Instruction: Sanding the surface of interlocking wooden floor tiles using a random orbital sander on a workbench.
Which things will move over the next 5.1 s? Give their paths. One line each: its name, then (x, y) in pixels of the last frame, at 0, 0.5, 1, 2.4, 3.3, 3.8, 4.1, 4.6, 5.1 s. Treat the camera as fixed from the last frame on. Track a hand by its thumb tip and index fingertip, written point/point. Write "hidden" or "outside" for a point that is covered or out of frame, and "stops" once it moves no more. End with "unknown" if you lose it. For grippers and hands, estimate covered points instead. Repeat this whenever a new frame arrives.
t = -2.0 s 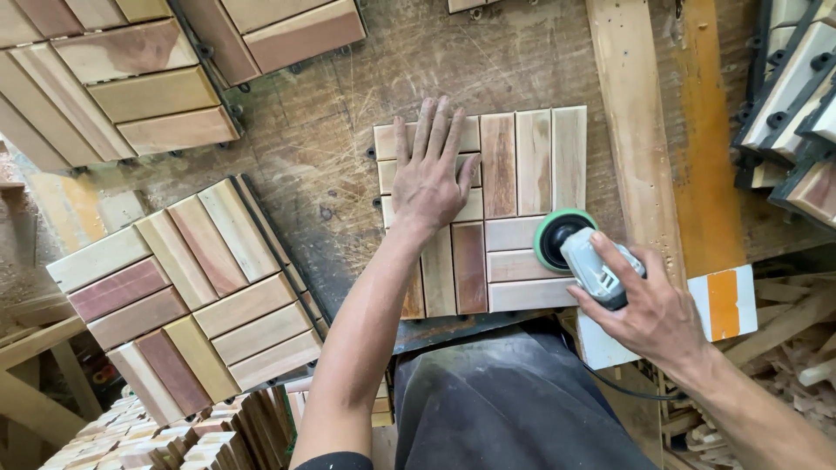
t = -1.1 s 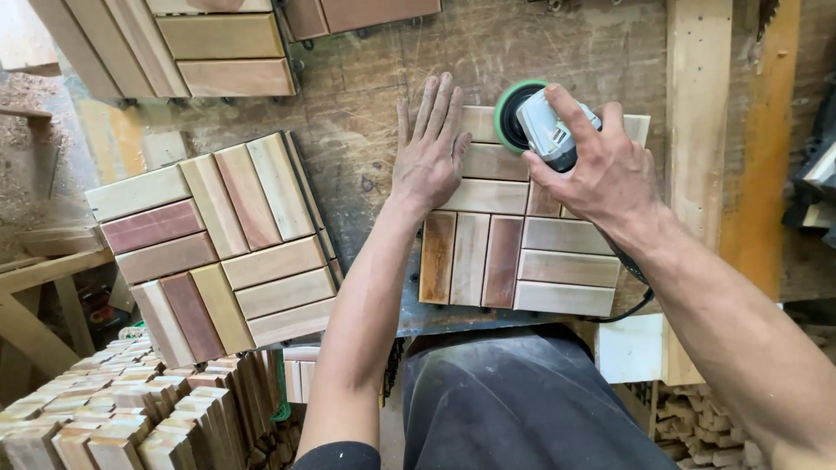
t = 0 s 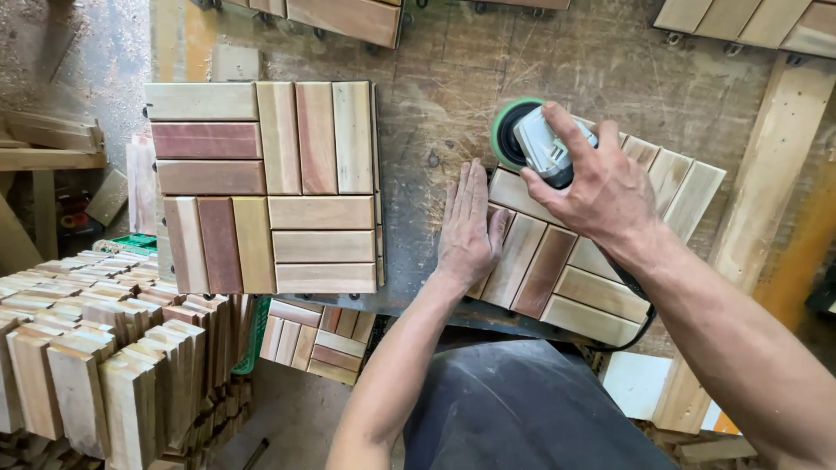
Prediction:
orbital sander with green pad: (538, 144) (592, 185) (645, 201) (548, 247) (579, 303) (673, 288) (622, 274) (681, 233) (709, 152)
left hand: (503, 211)/(480, 171) (509, 208)/(494, 169) (508, 207)/(495, 168) (485, 173)/(510, 143) (544, 197)/(540, 140) (582, 199)/(585, 135) (587, 180)/(601, 134) (580, 189)/(591, 149) (583, 180)/(592, 139)
right hand: (526, 175)/(551, 105) (571, 215)/(606, 152) (624, 230)/(671, 173) (535, 286)/(550, 226) (564, 342)/(582, 290) (643, 319)/(702, 273) (597, 303)/(638, 254) (654, 258)/(708, 210) (676, 175)/(743, 122)

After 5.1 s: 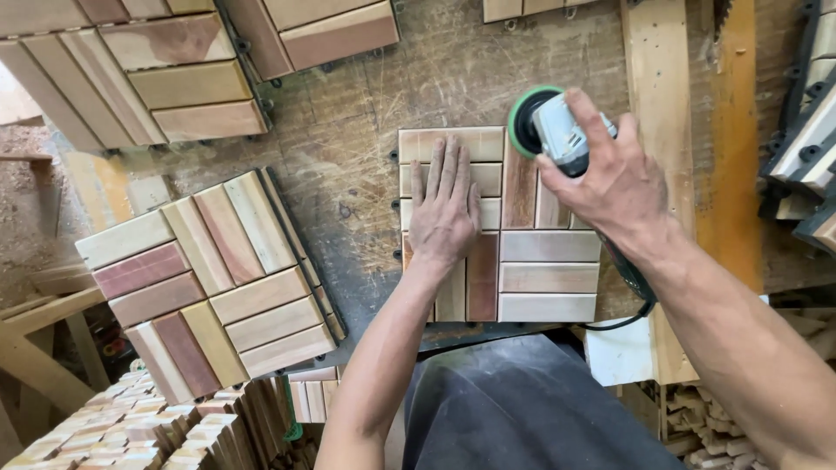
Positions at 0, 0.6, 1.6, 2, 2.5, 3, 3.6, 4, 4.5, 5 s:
orbital sander with green pad: (558, 131) (625, 184) (563, 278) (564, 304) (568, 294) (568, 333) (575, 343) (516, 345) (510, 290) (501, 242)
left hand: (476, 185)/(465, 148) (508, 192)/(497, 138) (521, 180)/(515, 129) (521, 181)/(515, 130) (527, 185)/(516, 129) (527, 188)/(515, 130) (527, 189)/(513, 132) (513, 187)/(517, 139) (435, 206)/(422, 168) (431, 208)/(423, 171)
right hand: (539, 160)/(575, 92) (607, 213)/(647, 150) (540, 311)/(579, 259) (539, 337)/(578, 288) (543, 323)/(585, 275) (544, 367)/(584, 322) (550, 378)/(593, 336) (501, 375)/(522, 334) (505, 326)/(514, 272) (497, 278)/(504, 216)

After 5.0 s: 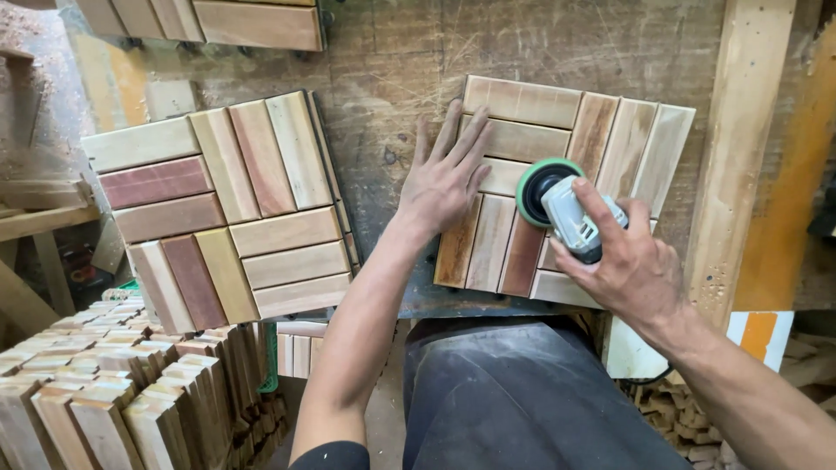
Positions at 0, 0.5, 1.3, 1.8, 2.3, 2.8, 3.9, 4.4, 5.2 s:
orbital sander with green pad: (568, 211) (533, 237) (467, 278) (474, 201) (480, 202) (482, 198) (468, 253) (545, 136) (492, 209)
left hand: (490, 166)/(492, 124) (454, 207)/(450, 169) (393, 277)/(385, 250) (404, 276)/(393, 251) (413, 251)/(400, 221) (423, 240)/(412, 211) (384, 157)/(391, 135) (506, 237)/(455, 185) (491, 310)/(466, 266)
right hand: (554, 250)/(579, 184) (525, 279)/(538, 212) (471, 317)/(460, 262) (470, 238)/(471, 170) (475, 241)/(480, 172) (473, 237)/(481, 165) (471, 293)/(460, 236) (532, 175)/(554, 96) (488, 252)/(487, 184)

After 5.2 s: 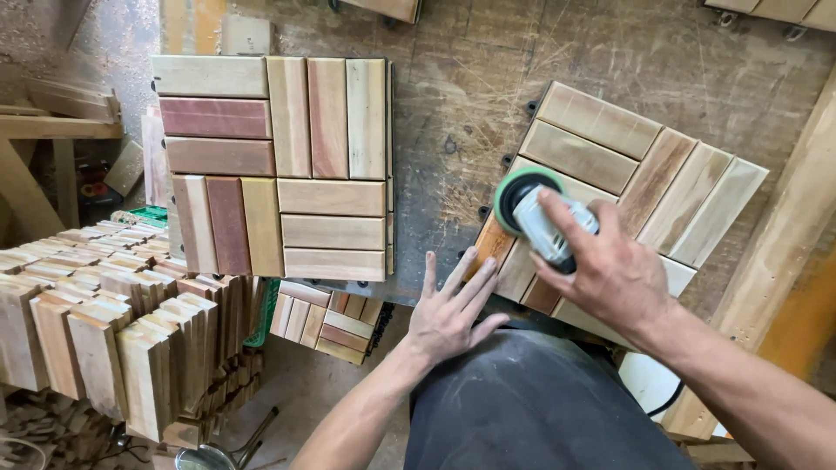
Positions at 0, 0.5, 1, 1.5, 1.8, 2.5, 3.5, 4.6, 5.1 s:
orbital sander with green pad: (545, 221) (592, 165) (567, 185) (534, 212) (592, 153) (689, 174) (599, 118) (727, 152) (787, 217)
left hand: (513, 318)/(500, 270) (544, 295)/(507, 230) (518, 310)/(500, 252) (508, 324)/(495, 276) (534, 308)/(506, 247) (583, 205)/(567, 130) (513, 161)/(497, 100) (615, 118)/(622, 78) (669, 135)/(680, 122)
right hand: (527, 261)/(548, 194) (572, 203)/(604, 130) (550, 226)/(578, 147) (530, 256)/(532, 191) (571, 190)/(608, 119) (654, 203)/(726, 143) (570, 150)/(627, 76) (683, 176)/(773, 123) (741, 236)/(832, 192)

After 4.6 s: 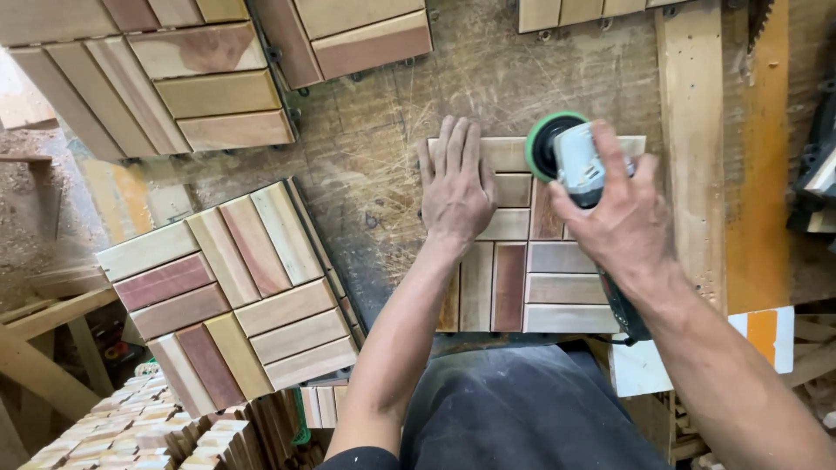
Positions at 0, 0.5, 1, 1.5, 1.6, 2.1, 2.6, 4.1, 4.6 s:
orbital sander with green pad: (577, 158) (659, 187) (648, 155) (594, 156) (565, 157) (632, 173) (542, 153) (583, 154) (658, 155)
left hand: (486, 156)/(475, 125) (538, 151)/(542, 137) (520, 143)/(531, 143) (477, 161)/(455, 116) (470, 179)/(441, 134) (512, 241)/(500, 187) (464, 175)/(435, 137) (493, 183)/(473, 139) (565, 141)/(574, 131)
right hand: (555, 189)/(599, 122) (631, 217)/(684, 153) (621, 186)/(672, 122) (571, 191)/(615, 123) (542, 194)/(580, 124) (611, 205)/(658, 138) (526, 185)/(554, 117) (564, 187)/(600, 119) (628, 188)/(692, 122)

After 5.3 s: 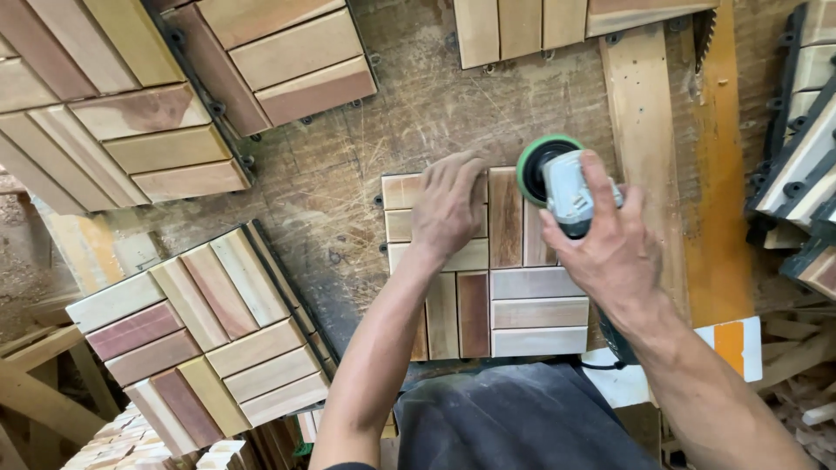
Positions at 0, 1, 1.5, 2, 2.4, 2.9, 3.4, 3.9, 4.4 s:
orbital sander with green pad: (567, 187) (609, 257) (606, 173) (598, 280) (596, 240) (545, 288) (514, 217) (571, 316) (503, 382)
square slatted wooden floor tile: (489, 269) (489, 269) (489, 269) (489, 269) (483, 282) stops
left hand: (483, 178)/(487, 159) (542, 179)/(568, 158) (527, 152)/(544, 115) (532, 180)/(533, 163) (439, 200)/(408, 193) (477, 320)/(434, 277) (445, 237)/(422, 200) (415, 241)/(393, 208) (444, 244)/(409, 207)
right hand: (542, 219)/(590, 154) (584, 293)/(630, 234) (582, 203)/(632, 145) (584, 312)/(617, 258) (581, 271)/(611, 212) (541, 323)/(547, 269) (506, 248)/(518, 187) (560, 353)/(582, 291) (501, 421)/(499, 375)

